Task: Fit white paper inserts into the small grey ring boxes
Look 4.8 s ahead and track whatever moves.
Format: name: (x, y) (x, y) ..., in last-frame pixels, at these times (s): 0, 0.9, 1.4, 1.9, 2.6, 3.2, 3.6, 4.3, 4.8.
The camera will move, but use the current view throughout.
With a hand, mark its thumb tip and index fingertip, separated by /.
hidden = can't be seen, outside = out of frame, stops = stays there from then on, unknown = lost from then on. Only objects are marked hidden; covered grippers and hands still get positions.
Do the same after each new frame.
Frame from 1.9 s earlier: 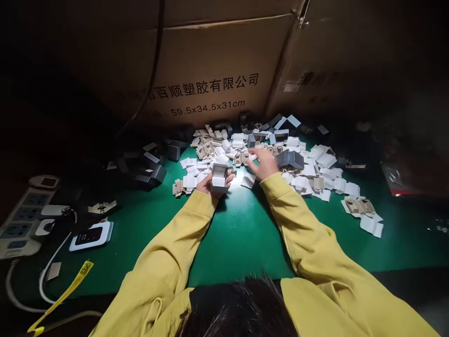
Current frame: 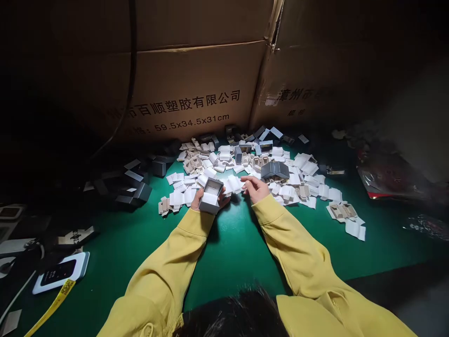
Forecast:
small grey ring box: (211, 196) (213, 197) (209, 198) (208, 198) (219, 194) (221, 191) (221, 190) (221, 190) (215, 188)
white folded paper insert: (234, 185) (232, 192) (230, 192) (230, 194) (239, 186) (231, 186) (231, 188) (229, 192) (224, 190)
left hand: (205, 186)/(219, 184) (207, 189)/(220, 184) (205, 186)/(219, 187) (206, 185)/(219, 187) (209, 189)/(220, 185) (224, 198)/(219, 180) unknown
right hand: (242, 184)/(239, 179) (232, 199)/(228, 187) (231, 199)/(227, 186) (230, 201)/(225, 187) (235, 192)/(234, 181) (228, 195)/(229, 183) (227, 196)/(227, 183) (226, 207)/(222, 190) (229, 201)/(225, 190)

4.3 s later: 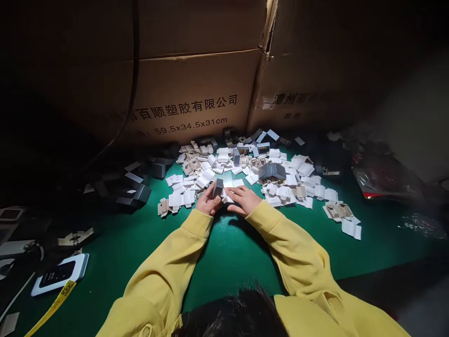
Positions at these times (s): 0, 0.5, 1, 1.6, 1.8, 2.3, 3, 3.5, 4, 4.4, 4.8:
left hand: (220, 196)/(218, 182) (213, 192)/(214, 182) (215, 193)/(216, 180) (219, 196)/(220, 181) (222, 198)/(222, 183) (223, 198)/(226, 184) (224, 198)/(227, 186) (223, 198)/(227, 188) (221, 196)/(225, 188) (218, 193)/(222, 191) (220, 193)/(222, 189)
right hand: (224, 208)/(221, 192) (228, 202)/(223, 191) (228, 199)/(224, 194) (228, 198)/(226, 192) (225, 200)/(225, 194) (228, 202)/(224, 197) (225, 205)/(224, 202) (225, 205)/(223, 206) (223, 206)/(221, 205) (223, 209)/(219, 201) (222, 209)/(218, 202)

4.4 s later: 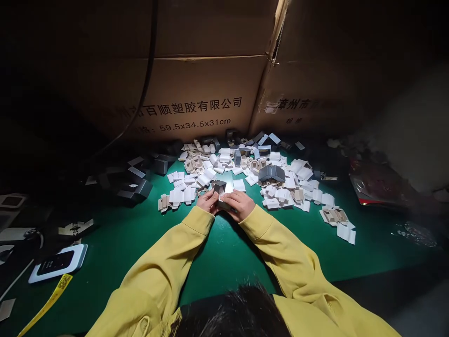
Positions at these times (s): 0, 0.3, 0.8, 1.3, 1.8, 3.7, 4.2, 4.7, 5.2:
small grey ring box: (220, 194) (220, 193) (221, 194) (219, 192) (226, 200) (227, 200) (215, 192) (206, 193) (210, 199)
white folded paper insert: (223, 198) (223, 196) (222, 194) (221, 194) (227, 206) hidden (216, 198) (205, 199) (209, 208)
left hand: (218, 191)/(222, 189) (220, 191)/(222, 188) (216, 189)/(220, 187) (211, 190)/(216, 185) (221, 194)/(227, 193) (235, 213)/(231, 199) (204, 183)/(217, 184) (204, 185)/(215, 182) (207, 188)/(216, 187)
right hand: (222, 207)/(218, 200) (222, 208)/(218, 200) (228, 202)/(223, 196) (229, 199)/(223, 192) (228, 197)/(225, 193) (233, 188)/(223, 201) (237, 189)/(238, 183) (230, 194)/(233, 189) (229, 195)/(234, 189)

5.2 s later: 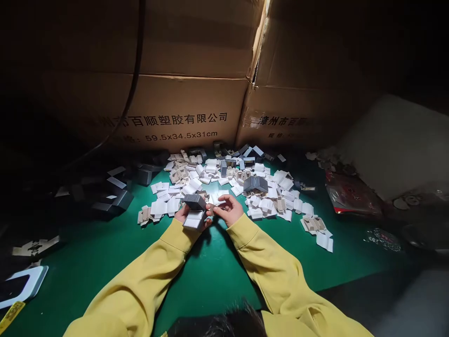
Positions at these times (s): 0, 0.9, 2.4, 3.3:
small grey ring box: (194, 211) (208, 208) (217, 209) (228, 203)
white folded paper insert: (193, 220) (208, 214) hidden hidden
white folded paper insert: (216, 198) (228, 195) hidden hidden
left hand: (192, 200)/(201, 199) (202, 203)/(215, 201) (217, 219)/(217, 207) (224, 211)/(232, 200)
right hand: (214, 207)/(220, 201) (230, 193)/(228, 192) (210, 214)/(214, 216) (221, 204)/(225, 196)

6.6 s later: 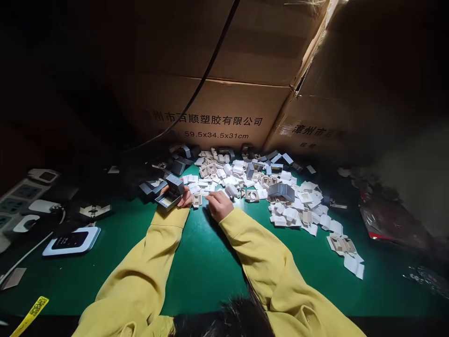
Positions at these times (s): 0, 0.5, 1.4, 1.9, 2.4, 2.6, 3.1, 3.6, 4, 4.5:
small grey ring box: hidden hidden (218, 200) (221, 204) (221, 205) (223, 203) (231, 204) (232, 205) (232, 205) (229, 203)
small white paper insert: hidden hidden (243, 194) (239, 201) (239, 202) (243, 200) hidden hidden hidden (226, 205)
right hand: (211, 200)/(205, 195) (205, 196)/(205, 196) (243, 196)/(241, 191) (238, 201)/(236, 202) (238, 200)/(235, 201) (247, 197)/(242, 196) (231, 206)/(227, 206) (231, 206)/(229, 207) (228, 206)/(230, 208) (232, 204)/(227, 201)

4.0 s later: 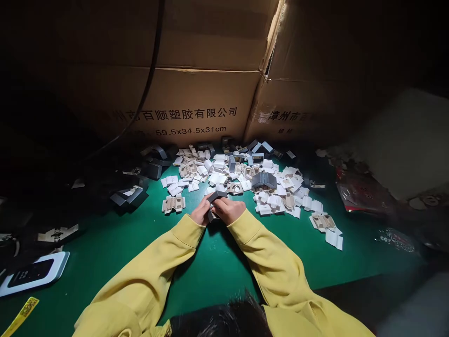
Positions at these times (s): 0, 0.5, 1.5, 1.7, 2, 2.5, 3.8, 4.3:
small grey ring box: (215, 203) (212, 202) (207, 198) (208, 199) (212, 199) (215, 202) (207, 200) (201, 193)
small white paper insert: hidden (210, 204) (206, 201) (207, 201) (210, 201) (214, 205) (206, 200) (200, 196)
small white paper insert: hidden hidden (240, 190) (240, 190) (233, 190) (218, 199) (225, 192) (218, 191)
left hand: (211, 199)/(216, 193) (208, 199)/(212, 190) (202, 197)/(209, 190) (203, 198)/(208, 189) (205, 196)/(213, 193) (208, 198)/(216, 193) (202, 196)/(208, 187) (192, 191)/(202, 185)
right hand: (211, 205)/(214, 207) (216, 203)/(210, 200) (243, 196)/(241, 185) (243, 195)/(242, 185) (236, 188)/(234, 185) (223, 197)/(217, 196) (226, 195)/(224, 190) (221, 192)/(222, 192)

